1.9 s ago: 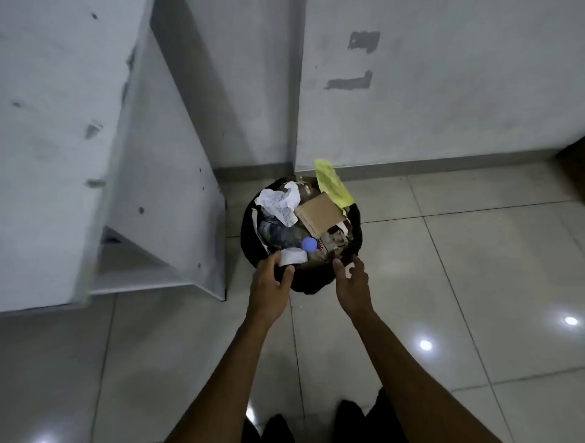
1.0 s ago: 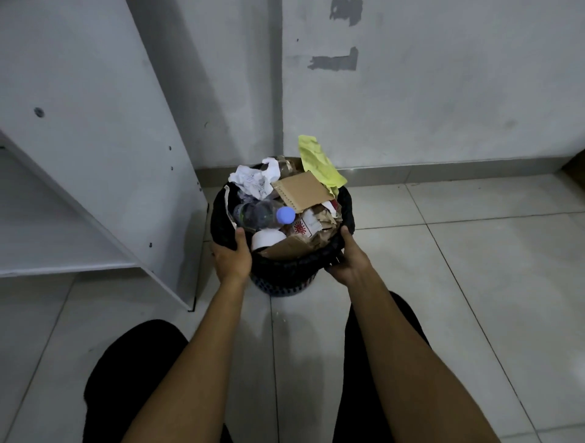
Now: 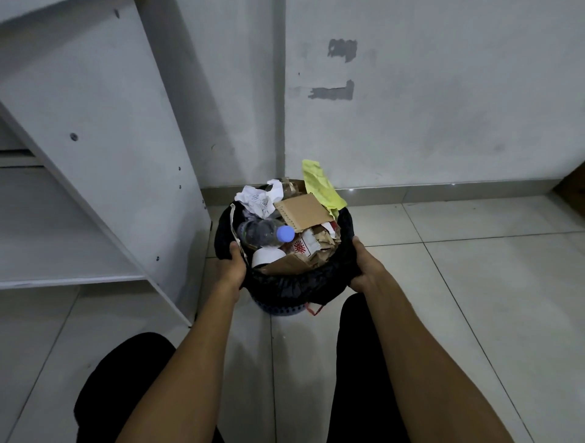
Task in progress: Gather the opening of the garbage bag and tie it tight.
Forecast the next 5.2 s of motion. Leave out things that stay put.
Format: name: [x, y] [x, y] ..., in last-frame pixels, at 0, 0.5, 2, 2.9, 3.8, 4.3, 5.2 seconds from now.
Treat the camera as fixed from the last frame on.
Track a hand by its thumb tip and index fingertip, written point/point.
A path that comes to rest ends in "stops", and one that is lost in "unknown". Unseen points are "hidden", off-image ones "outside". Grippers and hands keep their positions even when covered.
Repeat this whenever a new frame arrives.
left hand: [232, 239]/[230, 254] [240, 241]/[224, 254] [219, 234]/[226, 255] [216, 208]/[212, 233] [292, 203]/[293, 203] [300, 208]/[293, 205] [299, 209]/[292, 209]
right hand: [346, 236]/[336, 248] [344, 244]/[340, 252] [302, 197]/[318, 191] [264, 220]/[281, 211] [323, 198]/[314, 199] [326, 173]/[330, 197] [327, 182]/[328, 190]

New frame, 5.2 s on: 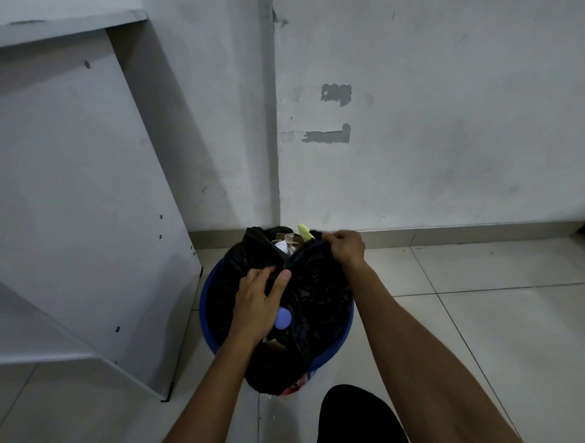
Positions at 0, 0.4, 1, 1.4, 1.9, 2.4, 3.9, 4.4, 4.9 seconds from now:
black garbage bag with red drawstring: [285, 309] [284, 305] [283, 306] [285, 305] [280, 307] [279, 310] [286, 304] [290, 293] [297, 250]
left hand: [285, 272]/[279, 267] [276, 268]/[274, 259] [256, 227]/[244, 234] [261, 227]/[264, 236] [267, 287]/[271, 277] [256, 298]/[255, 272] [292, 277]/[287, 260] [309, 194]/[305, 172] [322, 45]/[331, 45]
right hand: [322, 232]/[323, 241] [285, 237]/[280, 234] [269, 277]/[275, 257] [271, 282]/[279, 260] [275, 271]/[271, 281] [264, 398]/[279, 333] [320, 247]/[309, 244] [322, 115]/[315, 118] outside

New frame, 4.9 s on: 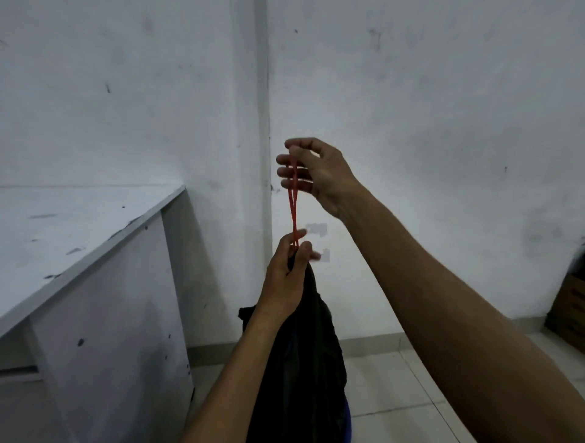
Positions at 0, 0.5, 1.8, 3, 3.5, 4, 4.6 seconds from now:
black garbage bag with red drawstring: [300, 365] [295, 375] [282, 415] [275, 423] [280, 424] [280, 423] [285, 424]
left hand: [307, 240]/[312, 232] [297, 282]/[302, 298] [257, 346]/[237, 350] [256, 355]/[251, 334] [253, 360]/[264, 380] [259, 354]/[264, 348] [282, 355]/[287, 363]
right hand: [292, 151]/[286, 149] [309, 122]/[304, 129] [305, 331]/[313, 356] [275, 327]/[265, 354] [278, 362]/[264, 372] [305, 363]/[277, 387] [307, 329]/[287, 339]

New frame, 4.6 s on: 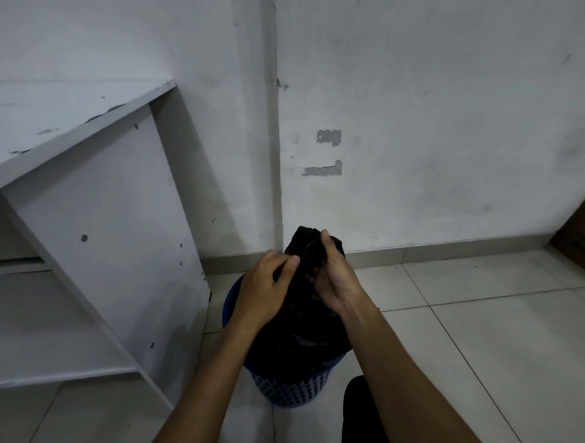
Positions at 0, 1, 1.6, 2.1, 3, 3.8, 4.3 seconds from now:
black garbage bag with red drawstring: [298, 315] [303, 283] [298, 234] [290, 232] [295, 269] [297, 273] [297, 255]
left hand: [294, 256]/[299, 264] [298, 140]/[303, 147] outside outside [259, 90]/[210, 70] [294, 99]/[277, 149] [287, 63]/[287, 109]
right hand: [320, 233]/[299, 244] [331, 164]/[301, 191] [272, 76]/[272, 82] [275, 122]/[281, 150] [290, 121]/[279, 163] [315, 121]/[297, 152] [317, 138]/[321, 167]

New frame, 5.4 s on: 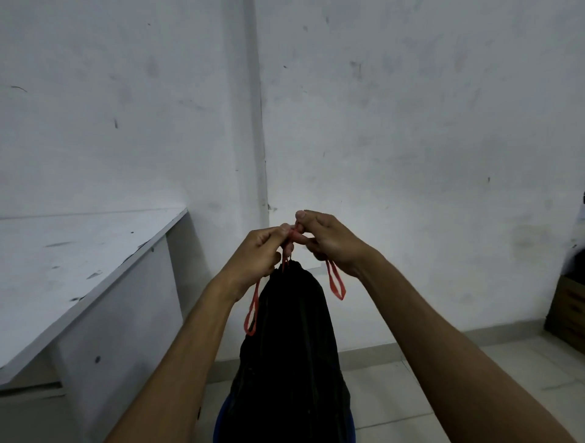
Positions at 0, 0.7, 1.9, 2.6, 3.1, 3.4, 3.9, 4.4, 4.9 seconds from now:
black garbage bag with red drawstring: [288, 361] [286, 373] [284, 375] [281, 380] [280, 377] [280, 380] [281, 376] [283, 380] [281, 383]
left hand: [286, 221]/[308, 238] [286, 249]/[277, 252] [284, 230]/[286, 240] [233, 263]/[231, 285] [243, 239]/[249, 255] [249, 234]/[262, 241] [277, 238]/[295, 245] [279, 254]/[276, 244] [266, 245]/[270, 265]
right hand: [297, 212]/[302, 236] [282, 237]/[286, 253] [296, 229]/[293, 248] [346, 256]/[349, 268] [325, 257]/[325, 265] [289, 276]/[299, 289] [288, 226]/[290, 250] [283, 240]/[282, 257] [282, 248]/[283, 248]

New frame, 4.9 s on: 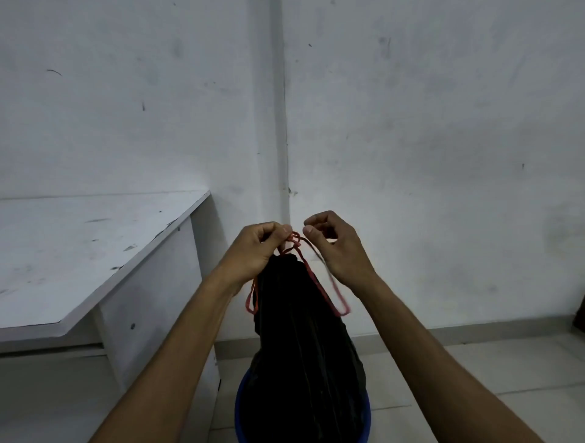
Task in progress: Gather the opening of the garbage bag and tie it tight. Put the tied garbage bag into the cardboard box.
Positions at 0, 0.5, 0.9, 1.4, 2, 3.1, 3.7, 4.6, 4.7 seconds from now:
black garbage bag with red drawstring: [303, 356] [305, 355] [304, 355] [306, 358] [306, 364] [291, 373] [292, 355] [285, 336] [281, 341]
left hand: [291, 224]/[294, 244] [300, 217]/[305, 233] [301, 220]/[305, 234] [271, 246]/[270, 257] [274, 255]/[278, 267] [244, 386]/[231, 395] [230, 401]/[239, 398] [217, 407]/[232, 410] [219, 408]/[234, 410]
right hand: [306, 228]/[306, 229] [297, 238]/[306, 229] [302, 236]/[307, 237] [339, 247]/[341, 254] [310, 271]/[324, 256] [289, 250]/[287, 266] [304, 222]/[298, 240] [306, 185]/[295, 204] [295, 186]/[283, 204]

